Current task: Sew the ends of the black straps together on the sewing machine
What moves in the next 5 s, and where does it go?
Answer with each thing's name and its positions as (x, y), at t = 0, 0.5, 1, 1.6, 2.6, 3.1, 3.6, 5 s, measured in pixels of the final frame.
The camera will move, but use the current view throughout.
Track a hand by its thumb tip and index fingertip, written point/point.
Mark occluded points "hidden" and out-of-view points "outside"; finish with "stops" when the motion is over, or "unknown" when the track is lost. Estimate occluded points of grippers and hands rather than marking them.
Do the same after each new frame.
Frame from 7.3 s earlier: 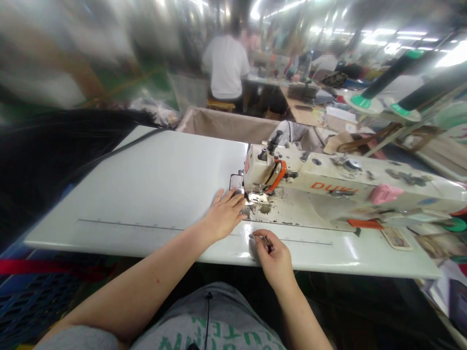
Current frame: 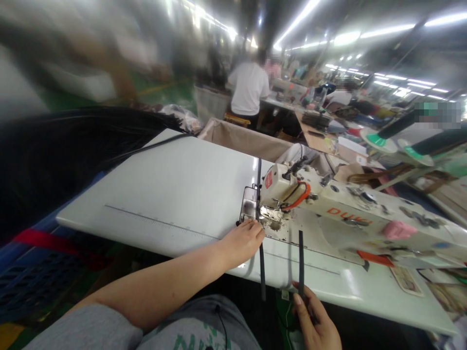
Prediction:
black strap: (258, 202) (259, 187) (260, 181) (263, 174) hidden hidden (259, 171) (217, 177)
black strap: (301, 277) (295, 274) (291, 271) (287, 271) (261, 252) (259, 248) (262, 248) (262, 230)
small thread snips: (309, 307) (306, 301) (301, 298) (297, 299) (268, 271) (266, 264) (271, 262) (229, 221)
left hand: (256, 236)/(261, 235) (255, 238)/(261, 232) (253, 237)/(260, 234) (245, 224)/(257, 219) unknown
right hand: (293, 295)/(293, 283) (292, 288)/(291, 275) (289, 286)/(286, 274) (286, 286)/(282, 274) (261, 263)/(259, 245) (260, 259)/(258, 243) (266, 258)/(264, 243) (234, 215)/(225, 229)

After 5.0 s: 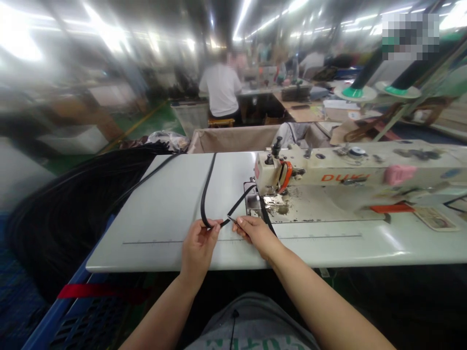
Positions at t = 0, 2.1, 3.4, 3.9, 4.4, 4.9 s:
black strap: (207, 185) (134, 192) (150, 176) stops
black strap: (266, 219) (264, 209) (264, 210) (259, 197) (257, 182) (255, 169)
small thread snips: (233, 221) (273, 241) (283, 246) stops
left hand: (219, 225)/(214, 225) (49, 286)/(50, 286) (264, 229)/(267, 217) (268, 231)/(265, 214) (267, 229)/(265, 214) (263, 219)/(263, 206)
right hand: (235, 214)/(233, 229) (271, 238)/(268, 223) (276, 240)/(274, 229) (276, 239)/(275, 232) (278, 240)/(275, 233) (279, 240)/(275, 236)

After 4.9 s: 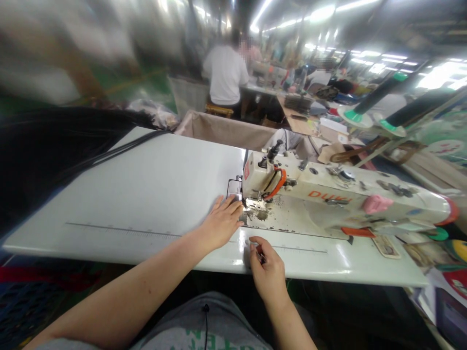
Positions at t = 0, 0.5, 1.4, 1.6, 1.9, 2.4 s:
black strap: (244, 167) (246, 163) (234, 162) (227, 163) (227, 164) (218, 171)
left hand: (241, 220)/(244, 207) (238, 206)/(242, 203) (238, 198)/(240, 195) (236, 199)/(237, 199) (235, 200)/(236, 200) (235, 212)/(237, 211)

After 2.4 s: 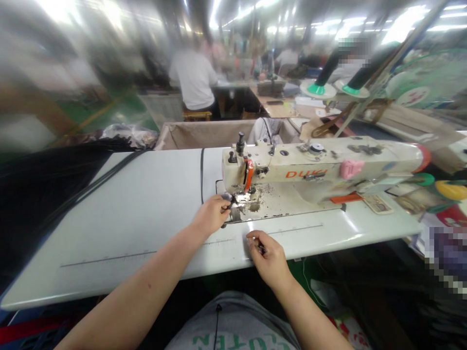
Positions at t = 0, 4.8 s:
black strap: (201, 176) (247, 231)
left hand: (228, 210)/(230, 209) (231, 225)/(245, 217)

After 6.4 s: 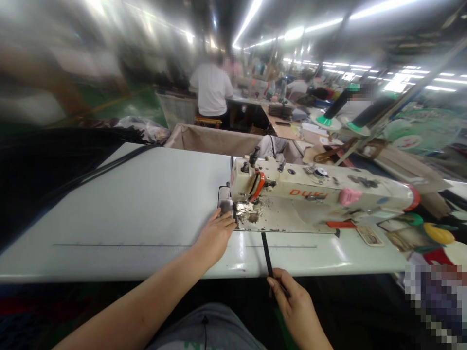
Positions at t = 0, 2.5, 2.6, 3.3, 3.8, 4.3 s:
black strap: (233, 180) hidden (231, 167) (196, 177) (175, 190) (175, 194)
black strap: (269, 264) (236, 222) stops
small thread snips: (282, 288) (244, 235) (245, 233) (220, 230) (203, 226) (217, 234)
right hand: (270, 278)/(268, 277) (240, 234)/(239, 223) (242, 234)/(241, 224) (223, 226)/(216, 237) (202, 218)/(200, 232) (234, 238)/(233, 224)

